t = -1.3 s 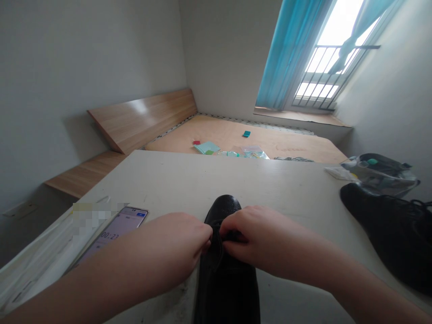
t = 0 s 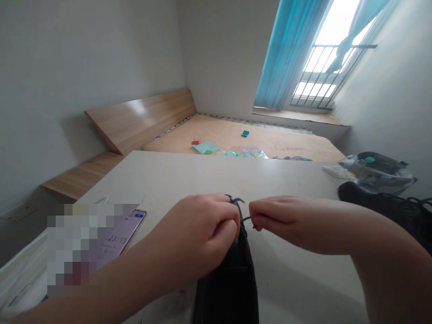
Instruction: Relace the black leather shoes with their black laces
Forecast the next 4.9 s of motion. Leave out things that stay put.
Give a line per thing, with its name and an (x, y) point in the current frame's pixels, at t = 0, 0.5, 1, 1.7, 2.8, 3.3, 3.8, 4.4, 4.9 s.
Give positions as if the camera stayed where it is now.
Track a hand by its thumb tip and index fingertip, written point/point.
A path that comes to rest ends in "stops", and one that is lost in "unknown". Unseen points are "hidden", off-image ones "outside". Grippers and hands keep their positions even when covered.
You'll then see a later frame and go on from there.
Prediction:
black leather shoe: (228, 274) (228, 269) (228, 270) (226, 266) (226, 266) (228, 265) (230, 263) (230, 273) (230, 269)
black shoelace: (243, 219) (248, 226) (246, 230) (241, 217) (234, 182) (235, 200) (259, 228) (254, 200) (237, 185)
left hand: (229, 221)/(235, 238) (242, 255)/(241, 259) (238, 251)/(244, 258) (232, 203)/(229, 210) (231, 178)/(247, 157) unknown
right hand: (254, 219)/(260, 232) (265, 242)/(265, 257) (259, 243)/(259, 252) (232, 215)/(246, 232) (217, 186)/(220, 223) (226, 192)/(232, 260) (266, 152)/(288, 175) (275, 131)/(268, 153) (267, 144)/(271, 133)

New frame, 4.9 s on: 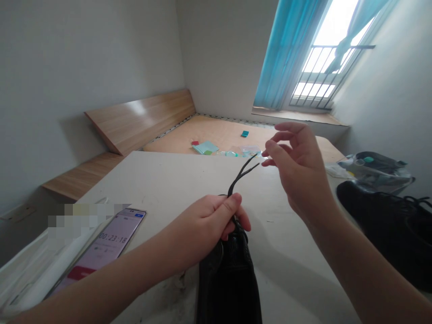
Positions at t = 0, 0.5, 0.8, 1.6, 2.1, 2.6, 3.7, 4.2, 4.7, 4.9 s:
black shoelace: (235, 184) (232, 208) (236, 205) (235, 226) (244, 206) (232, 232) (238, 226) (239, 223) (236, 224) (235, 226)
left hand: (245, 194)/(249, 231) (231, 198)/(242, 227) (241, 195)/(243, 210) (238, 217)/(259, 206) (230, 203)/(234, 207) (211, 241)/(209, 248) (229, 232)/(234, 241) (234, 223)/(241, 222) (237, 224)/(233, 218) (236, 224)/(237, 231)
right hand: (264, 144)/(268, 134) (235, 198)/(226, 205) (245, 212)/(255, 223) (239, 209)/(238, 221) (250, 206)/(261, 215) (256, 241)/(258, 237) (251, 217)/(240, 228) (245, 222)/(233, 231) (240, 233)/(237, 238) (238, 234)/(236, 235)

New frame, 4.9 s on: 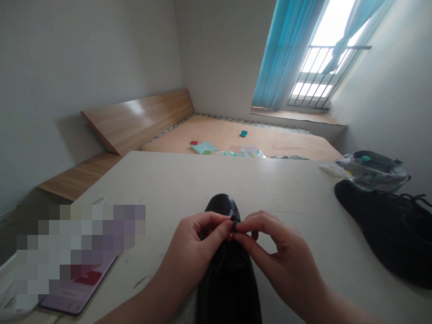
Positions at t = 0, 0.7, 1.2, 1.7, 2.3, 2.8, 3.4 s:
black shoelace: (234, 225) (233, 226) (231, 227) (243, 236) (235, 237) (239, 238) (235, 241)
left hand: (236, 223)/(236, 229) (235, 225)/(235, 244) (231, 228)/(234, 228) (228, 239)/(240, 241) (223, 242)/(224, 259) (222, 240)/(222, 245) (219, 234)/(207, 254)
right hand: (237, 232)/(235, 234) (239, 236)/(236, 247) (234, 240)/(225, 246) (232, 235)/(238, 246) (232, 227)/(237, 241) (243, 226)/(242, 239) (242, 227)/(257, 242)

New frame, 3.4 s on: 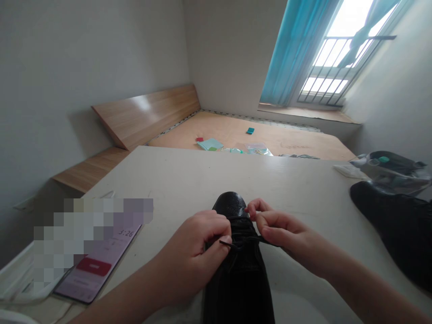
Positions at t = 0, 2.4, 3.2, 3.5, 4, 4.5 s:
black leather shoe: (238, 266) hidden (345, 202) stops
black leather shoe: (398, 230) (398, 230) hidden hidden hidden (254, 243)
black shoelace: (244, 241) (350, 176) stops

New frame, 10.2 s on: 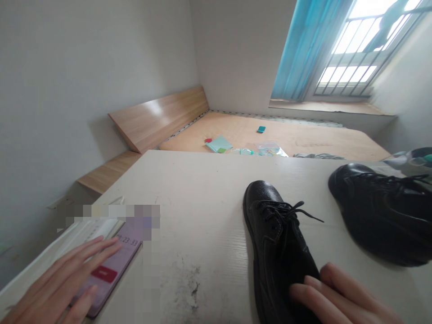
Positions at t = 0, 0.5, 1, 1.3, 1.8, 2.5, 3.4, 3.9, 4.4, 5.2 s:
black leather shoe: hidden hidden (276, 278) (275, 286) (276, 304) (272, 285) (260, 317) (264, 293) (270, 300) outside
black shoelace: (285, 213) (285, 213) (285, 213) (285, 213) (272, 224) (312, 211) (277, 236) (301, 286) (274, 226) (285, 231)

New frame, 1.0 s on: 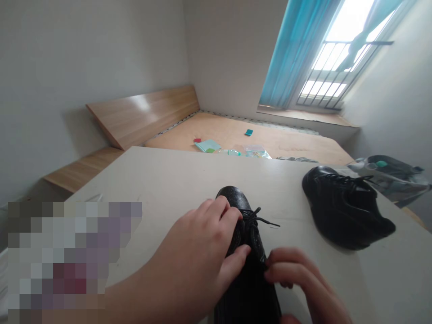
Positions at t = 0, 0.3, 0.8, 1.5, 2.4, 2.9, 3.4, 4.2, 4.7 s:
black leather shoe: (247, 261) (246, 267) (245, 281) (244, 266) (224, 281) (235, 273) (241, 280) (228, 297) (240, 264)
black shoelace: (252, 219) (252, 219) (249, 224) (271, 210) (241, 238) (257, 289) (245, 227) (251, 234) (234, 270)
left hand: (243, 243)/(241, 227) (242, 242)/(242, 239) (240, 242)/(245, 243) (231, 255)/(238, 247) (227, 283)/(233, 265) (228, 236)/(229, 234) (236, 248)/(237, 238) (228, 224)/(207, 267) (227, 222)/(233, 229)
right hand: (280, 301)/(271, 267) (274, 245)/(268, 215) (252, 228)/(253, 235) (304, 169)/(316, 201) (263, 294)/(241, 262) unknown

